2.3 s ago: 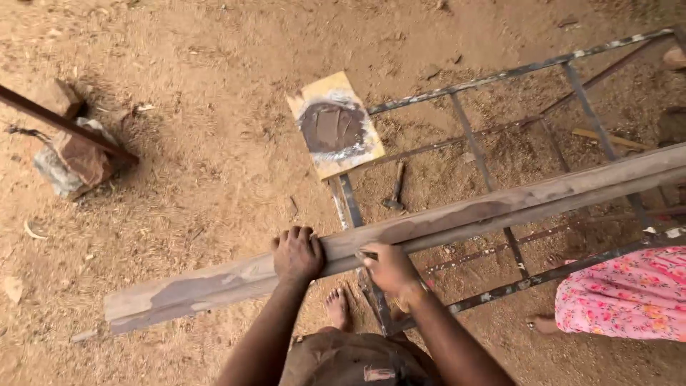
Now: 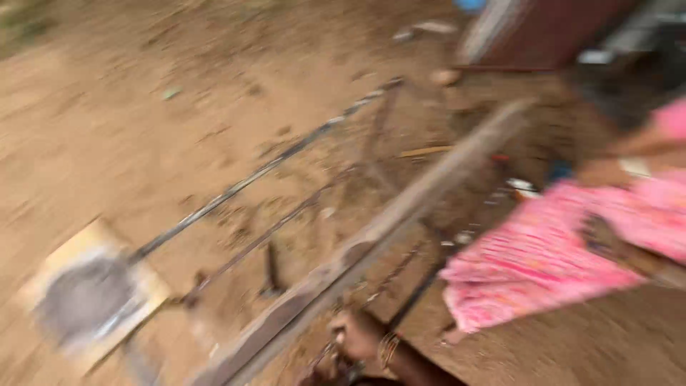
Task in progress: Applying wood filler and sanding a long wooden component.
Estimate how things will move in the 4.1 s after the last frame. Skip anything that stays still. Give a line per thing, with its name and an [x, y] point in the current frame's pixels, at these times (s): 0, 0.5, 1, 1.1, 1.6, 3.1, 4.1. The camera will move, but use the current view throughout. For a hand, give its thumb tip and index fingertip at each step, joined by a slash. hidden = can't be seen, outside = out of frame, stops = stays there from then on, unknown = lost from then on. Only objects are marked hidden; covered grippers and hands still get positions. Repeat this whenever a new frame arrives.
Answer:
small metal putty scraper: [336, 330] [324, 321] [368, 251] [366, 242] [339, 266] [377, 330] [422, 301]
right hand: [343, 335]/[333, 329] [335, 335]/[322, 324] [368, 267]/[355, 256] [372, 247]/[359, 240] [343, 271]/[334, 266] [381, 335]/[376, 331] [426, 303]/[422, 297]

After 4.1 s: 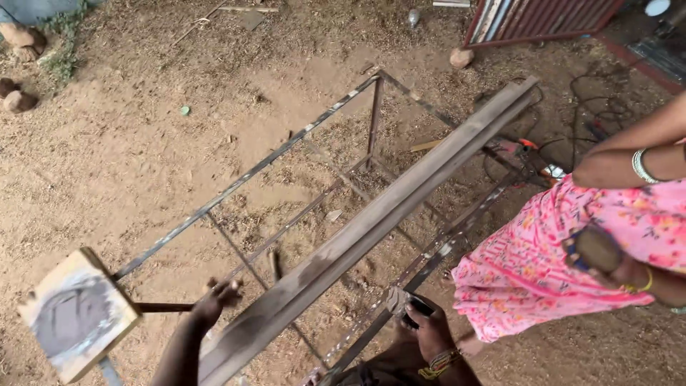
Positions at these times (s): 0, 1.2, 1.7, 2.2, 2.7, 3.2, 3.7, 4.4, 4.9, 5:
small metal putty scraper: [405, 303] [445, 155] [437, 161] [417, 173] [441, 151] [418, 164] [449, 166] [396, 221] [414, 194] [414, 192]
left hand: [238, 285]/[243, 283] [330, 220]/[319, 221] [327, 226]/[317, 232] [325, 229]/[316, 233] [322, 227]/[313, 232] [322, 226]/[313, 233] [322, 230]/[312, 237] [321, 228]/[314, 235] stops
right hand: [409, 306]/[406, 299] [453, 165]/[441, 157] [435, 173]/[430, 167] [421, 170]/[420, 181] [438, 168]/[437, 156] [428, 159]/[423, 159] [447, 163]/[451, 164] [403, 218]/[399, 223] [419, 207]/[409, 202] [420, 202]/[411, 201]

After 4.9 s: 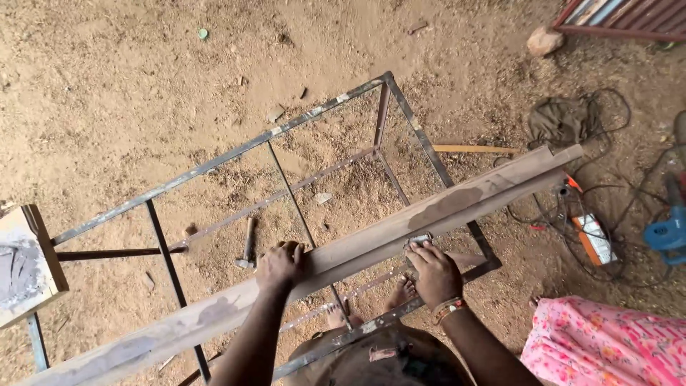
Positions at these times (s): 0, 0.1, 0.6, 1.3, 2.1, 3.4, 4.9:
long wooden beam: [244, 300] [244, 300] [244, 300] [244, 300] [237, 294] [239, 279] [252, 269]
small metal putty scraper: [418, 242] [418, 243] [388, 234] [370, 278] [385, 245] [407, 234] [437, 217]
left hand: [299, 247]/[290, 247] [300, 245]/[292, 245] [304, 239]/[295, 247] [317, 276]/[303, 237] [308, 284]/[296, 243] [293, 282]/[298, 248] [301, 276]/[303, 238]
right hand: [418, 261]/[409, 250] [420, 259]/[411, 251] [420, 245]/[421, 248] [381, 286]/[380, 274] [387, 251]/[390, 261] [406, 259]/[401, 237] [436, 225]/[441, 202]

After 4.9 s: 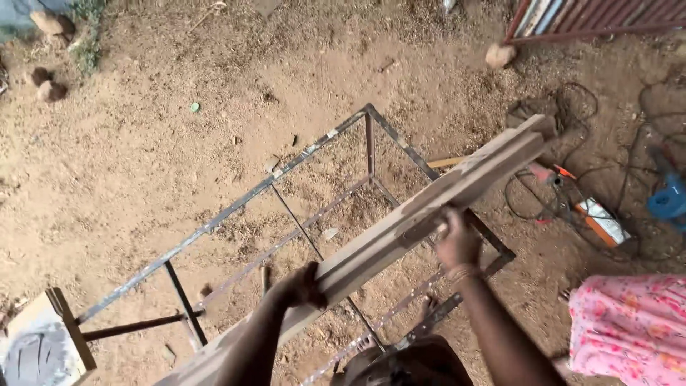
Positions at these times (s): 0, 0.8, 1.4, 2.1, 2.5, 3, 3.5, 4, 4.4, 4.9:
long wooden beam: [273, 315] [259, 337] [260, 335] [271, 323] [267, 326] [259, 336] [257, 338] [269, 329] [271, 319] [276, 315]
small metal putty scraper: [443, 223] [428, 250] [404, 248] [469, 231] [410, 279] [454, 226] [386, 298] [480, 225] [444, 249] [431, 279]
right hand: [444, 230]/[443, 208] [440, 267]/[424, 258] [409, 258]/[412, 259] [462, 237]/[462, 223] [421, 281]/[408, 269] [463, 233]/[458, 220] [394, 301]/[388, 294] [471, 230]/[478, 222] [440, 253]/[441, 241] [424, 280]/[419, 271]

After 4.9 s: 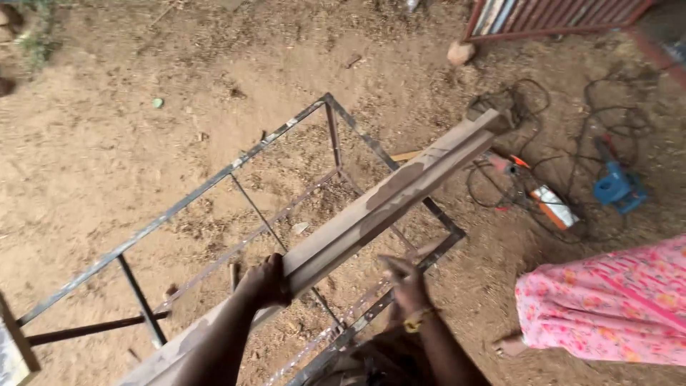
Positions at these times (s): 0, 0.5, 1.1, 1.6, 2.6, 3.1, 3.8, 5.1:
long wooden beam: [236, 311] [234, 323] [238, 330] [238, 333] [238, 332] [237, 326] [230, 329] [177, 372]
small metal putty scraper: [391, 266] [479, 177] [482, 158] [455, 184] [469, 183] [453, 195] [383, 223] hidden
left hand: [287, 304]/[278, 266] [288, 295]/[280, 263] [297, 314]/[284, 271] [294, 313]/[283, 273] [289, 305]/[281, 270] [291, 306]/[280, 267] [306, 302]/[293, 258] [299, 266]/[289, 258]
right hand: [385, 268]/[380, 259] [487, 184]/[473, 171] [480, 170]/[466, 160] [462, 192]/[448, 191] [469, 188]/[463, 183] [453, 207]/[452, 192] [390, 224]/[380, 224] unknown

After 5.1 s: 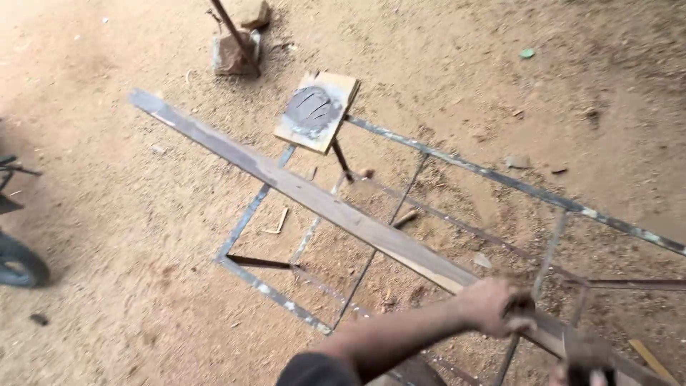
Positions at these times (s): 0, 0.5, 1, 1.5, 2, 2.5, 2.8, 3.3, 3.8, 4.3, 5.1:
long wooden beam: [370, 231] [363, 230] [358, 243] [387, 254] [471, 294] [450, 281] stops
small metal putty scraper: hidden [372, 174] [318, 165] hidden hidden hidden hidden hidden hidden hidden hidden
left hand: [533, 332]/[526, 312] [366, 187]/[371, 190] [314, 172]/[313, 170] [427, 258]/[433, 245] outside outside outside outside outside outside outside

